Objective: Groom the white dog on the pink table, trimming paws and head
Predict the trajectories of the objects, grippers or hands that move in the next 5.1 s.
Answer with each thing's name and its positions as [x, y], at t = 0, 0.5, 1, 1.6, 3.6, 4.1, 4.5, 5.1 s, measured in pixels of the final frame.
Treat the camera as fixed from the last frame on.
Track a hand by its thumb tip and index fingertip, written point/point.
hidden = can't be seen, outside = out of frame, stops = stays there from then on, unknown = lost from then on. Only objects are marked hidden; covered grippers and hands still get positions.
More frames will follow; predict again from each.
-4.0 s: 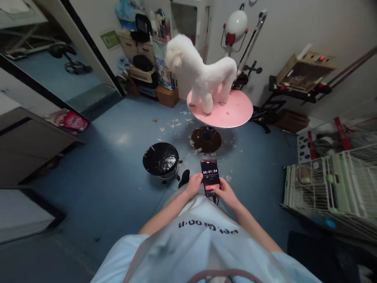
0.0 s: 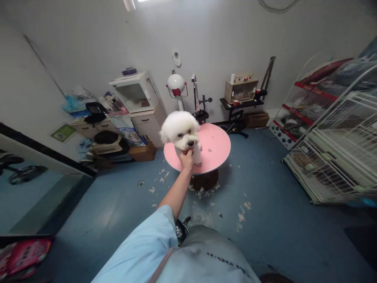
white fluffy dog: [183, 135] [186, 131] [185, 128] [186, 122] stops
purple grooming comb: hidden hidden [232, 172] [189, 89] [218, 153] [215, 140] [218, 146] [216, 145]
steel grooming scissors: hidden hidden [233, 187] [203, 91] [220, 164] [213, 149] [200, 129] [198, 127]
left hand: [192, 148]/[192, 150] [185, 142]/[186, 145] [193, 143]/[192, 146] [186, 142]/[187, 146] [188, 138]/[188, 143] [190, 140]/[191, 143] [192, 141]/[193, 146] [190, 142]/[193, 146]

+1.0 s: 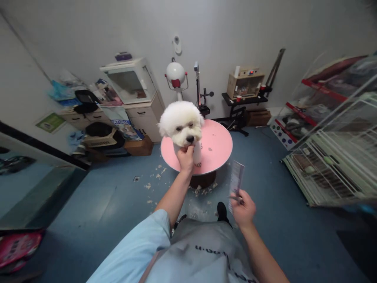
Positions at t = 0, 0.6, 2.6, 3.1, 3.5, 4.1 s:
purple grooming comb: [237, 181] [189, 78] [218, 154] [217, 141] [221, 149] [219, 148]
steel grooming scissors: [237, 198] [206, 82] [220, 166] [214, 150] [200, 129] [199, 125]
left hand: [192, 145]/[191, 148] [184, 144]/[185, 148] [186, 140]/[186, 144] [188, 141]/[190, 145] [191, 143]/[191, 149] [189, 145]/[192, 149]
right hand: [229, 188]/[230, 187] [202, 95]/[207, 102] [215, 165]/[218, 173] [212, 153]/[209, 151] [205, 141]/[202, 136] [205, 139]/[203, 137]

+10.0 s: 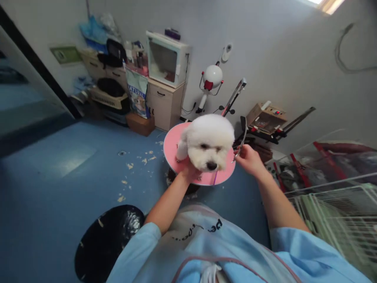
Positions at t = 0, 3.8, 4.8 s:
steel grooming scissors: [243, 138] hidden [226, 173]

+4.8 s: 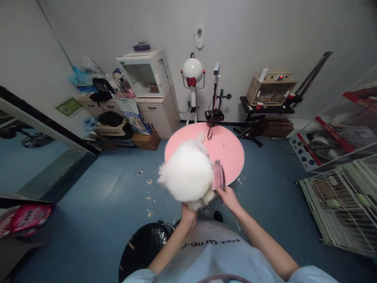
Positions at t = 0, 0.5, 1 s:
purple grooming comb: [219, 175] [175, 202] [151, 200]
steel grooming scissors: [224, 179] [174, 232] [156, 244]
right hand: [219, 190]/[217, 193] [186, 240]/[184, 234] [163, 241]/[163, 242]

